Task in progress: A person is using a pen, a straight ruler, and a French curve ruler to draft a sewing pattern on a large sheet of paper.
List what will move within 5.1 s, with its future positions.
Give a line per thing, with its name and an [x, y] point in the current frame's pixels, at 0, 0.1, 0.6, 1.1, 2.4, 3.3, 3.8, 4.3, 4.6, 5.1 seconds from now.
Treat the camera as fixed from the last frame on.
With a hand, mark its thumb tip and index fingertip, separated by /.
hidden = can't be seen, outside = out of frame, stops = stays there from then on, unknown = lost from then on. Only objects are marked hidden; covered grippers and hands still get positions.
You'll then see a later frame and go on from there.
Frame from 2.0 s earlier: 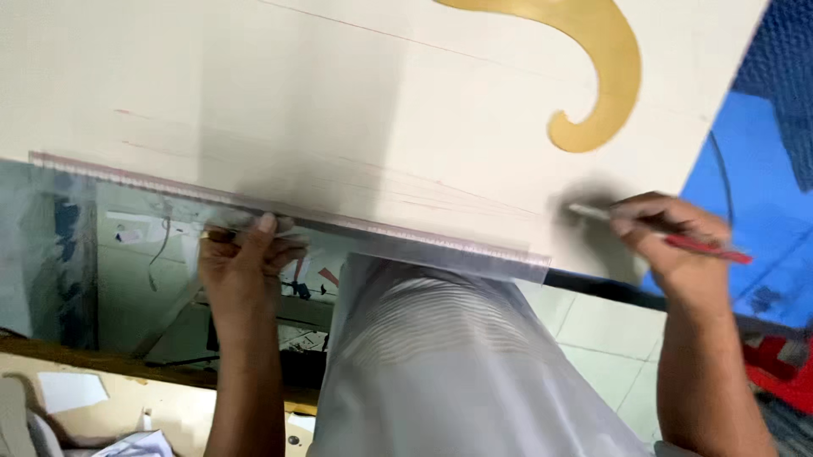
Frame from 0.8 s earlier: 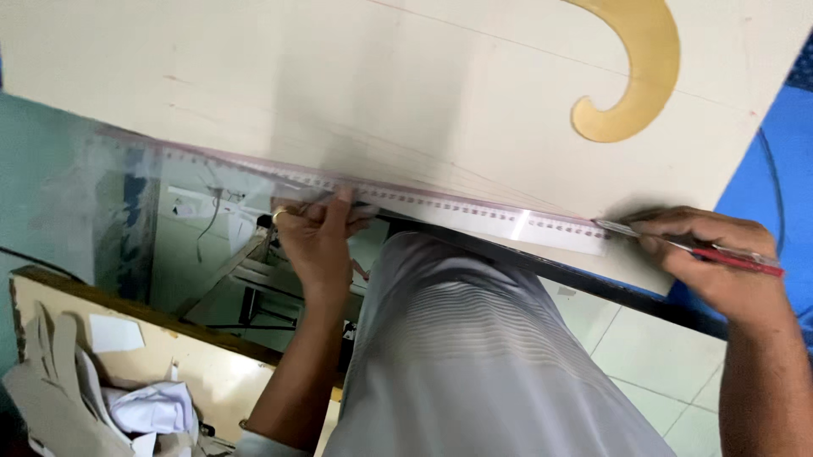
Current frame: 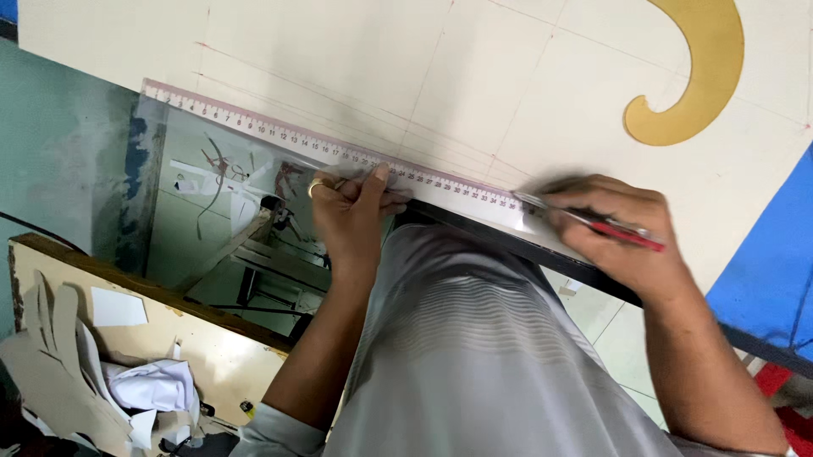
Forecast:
clear plastic ruler: [349, 163] [354, 159] [299, 136] [394, 98] [368, 45] [398, 50] stops
yellow French curve ruler: [711, 32] [711, 32] [711, 32] [711, 32] outside [574, 33] [553, 49] [564, 42] [592, 27] [758, 29]
red pen: [588, 220] [561, 213] [514, 199] [521, 197] [719, 120] [724, 196] [745, 193] [736, 213] [745, 231] outside
left hand: [383, 167]/[357, 184] [384, 165]/[361, 179] [307, 142]/[301, 152] [360, 64]/[356, 70] [318, 4]/[323, 32] outside outside outside outside outside
right hand: [554, 211]/[546, 205] [528, 203]/[521, 198] [477, 196]/[478, 179] [489, 206]/[508, 184] [649, 117]/[728, 102] [668, 184]/[710, 178] [688, 183]/[734, 181] [671, 186]/[724, 207] [682, 203]/[744, 215] outside

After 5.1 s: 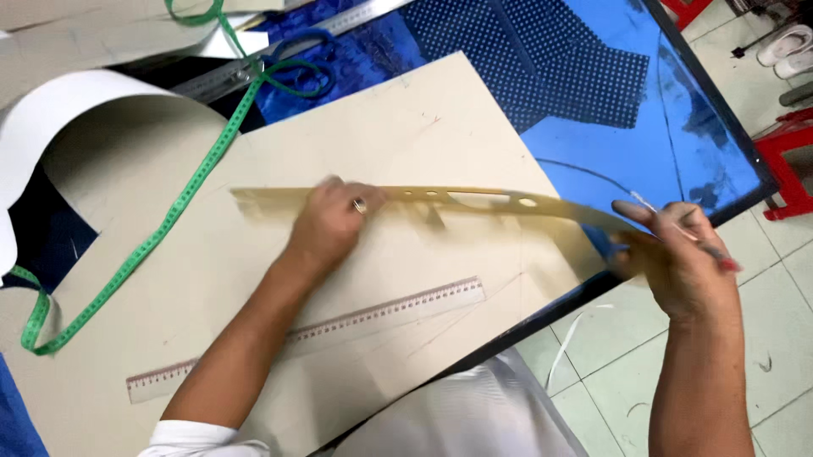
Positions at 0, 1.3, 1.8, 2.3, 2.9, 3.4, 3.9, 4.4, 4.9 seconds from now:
yellow French curve ruler: [438, 201] [474, 46] [477, 87] [524, 152] [513, 101] [515, 89] [504, 86] [510, 86] [512, 86]
red pen: [686, 232] hidden [610, 154] [651, 168] [654, 73] [496, 143] stops
left hand: [371, 202]/[379, 190] [434, 92]/[429, 89] [499, 134]/[488, 123] [372, 129]/[387, 87] [387, 115]/[388, 98] [391, 120]/[384, 95] [329, 103]/[331, 83] [361, 114]/[372, 83] [358, 118]/[365, 78]

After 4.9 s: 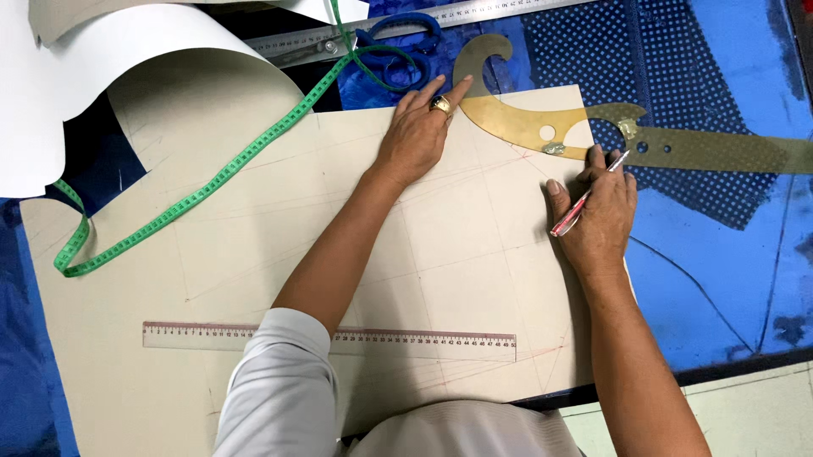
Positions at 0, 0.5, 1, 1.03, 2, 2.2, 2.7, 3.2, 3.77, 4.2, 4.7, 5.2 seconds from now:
yellow French curve ruler: [635, 142] [637, 141] [640, 140] [640, 141] [638, 148] [638, 147] [637, 148] [636, 155] [650, 151] stops
left hand: [444, 118]/[467, 79] [446, 118]/[467, 76] [453, 110]/[476, 100] [451, 110]/[476, 100] [464, 108]/[477, 102] [474, 99]/[474, 96] [473, 96]/[485, 88] [475, 96]/[486, 84] [478, 98]/[491, 86] [477, 100]/[490, 89] [452, 94]/[491, 70] [484, 108]/[485, 90]
right hand: [548, 187]/[591, 152] [550, 183]/[593, 153] [551, 184]/[595, 151] [551, 184]/[596, 149] [564, 183]/[590, 183] [566, 183]/[593, 168] [564, 184]/[590, 176] [576, 179]/[591, 174] [564, 183]/[585, 159] [559, 184]/[584, 161] stops

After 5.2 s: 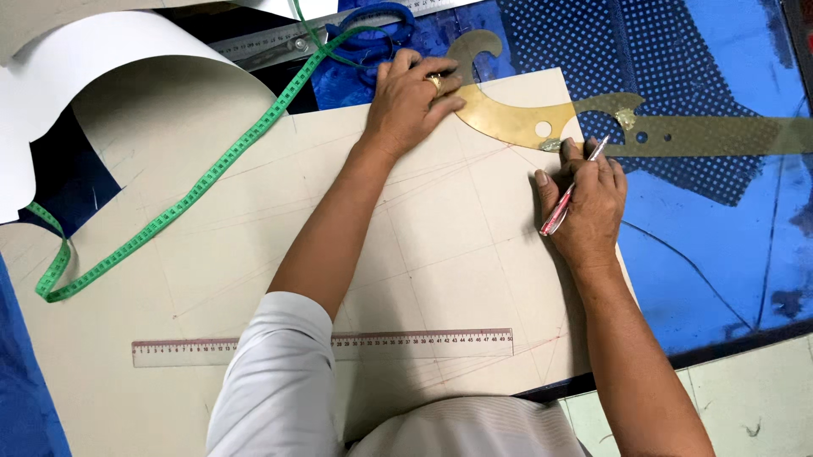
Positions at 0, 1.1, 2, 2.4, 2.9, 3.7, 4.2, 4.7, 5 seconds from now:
yellow French curve ruler: [634, 132] [638, 120] [637, 122] [637, 123] [637, 123] [637, 118] [635, 119] [673, 98] [697, 57]
red pen: [574, 187] [575, 181] [556, 152] [507, 146] [482, 135] [587, 127] [660, 299] [692, 371] [601, 350]
left hand: [462, 101]/[461, 82] [466, 110]/[466, 77] [470, 116]/[469, 74] [472, 119]/[471, 65] [464, 115]/[467, 71] [468, 113]/[470, 63] [493, 125]/[498, 121] [513, 103]/[504, 110] [540, 139]/[551, 121]
right hand: [540, 176]/[569, 149] [538, 172]/[570, 143] [530, 139]/[518, 139] [484, 134]/[478, 129] [465, 121]/[461, 115] [557, 136]/[552, 143] [642, 264]/[641, 251] [686, 322]/[667, 302] [575, 311]/[616, 289]

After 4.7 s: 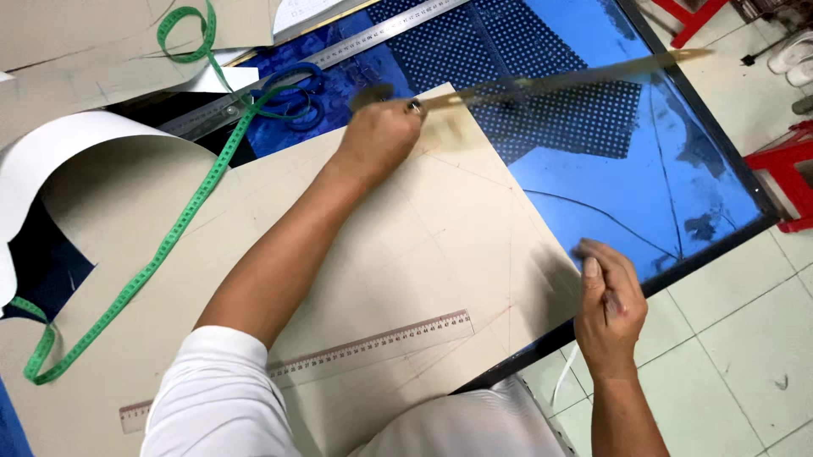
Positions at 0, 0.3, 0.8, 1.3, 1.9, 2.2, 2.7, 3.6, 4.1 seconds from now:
yellow French curve ruler: [533, 85] [514, 49] [336, 159] [383, 172] [367, 154] [367, 157] [368, 159] [368, 183] [358, 175]
red pen: [610, 298] [525, 297] [538, 283] [544, 215] [498, 219] [492, 231] [496, 232] [503, 248] [490, 233]
left hand: [415, 118]/[410, 126] [428, 137]/[432, 121] [339, 224]/[337, 203] [400, 217]/[390, 201] [450, 198]/[448, 174] [459, 212]/[446, 180] [311, 187]/[314, 155] [261, 206]/[283, 172] [263, 211]/[275, 179]
right hand: [592, 257]/[577, 246] [497, 270]/[521, 241] [508, 274]/[494, 264] [523, 228]/[535, 232] [494, 225]/[510, 202] [496, 230]/[504, 203] [498, 233]/[509, 205] [510, 238]/[515, 213] [491, 218]/[499, 199]

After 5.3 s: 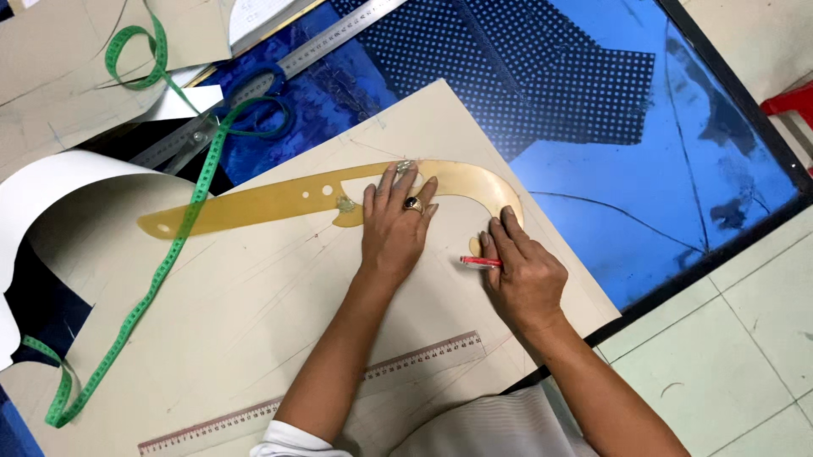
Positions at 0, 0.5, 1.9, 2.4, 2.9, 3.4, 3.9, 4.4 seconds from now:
red pen: [483, 261] [486, 259] [487, 259] [492, 257] [536, 139] [469, 131] [564, 184] [570, 213]
left hand: [435, 205]/[436, 181] [443, 209]/[439, 181] [453, 212]/[438, 179] [499, 204]/[441, 169] [494, 208]/[444, 172] [490, 212]/[449, 181] [498, 206]/[443, 172] [500, 207]/[445, 174]
right hand: [485, 234]/[491, 221] [493, 231]/[495, 221] [493, 230]/[495, 221] [492, 236]/[493, 224] [504, 124]/[494, 151] [429, 139]/[443, 139] [525, 172]/[539, 183] [540, 194]/[549, 204]

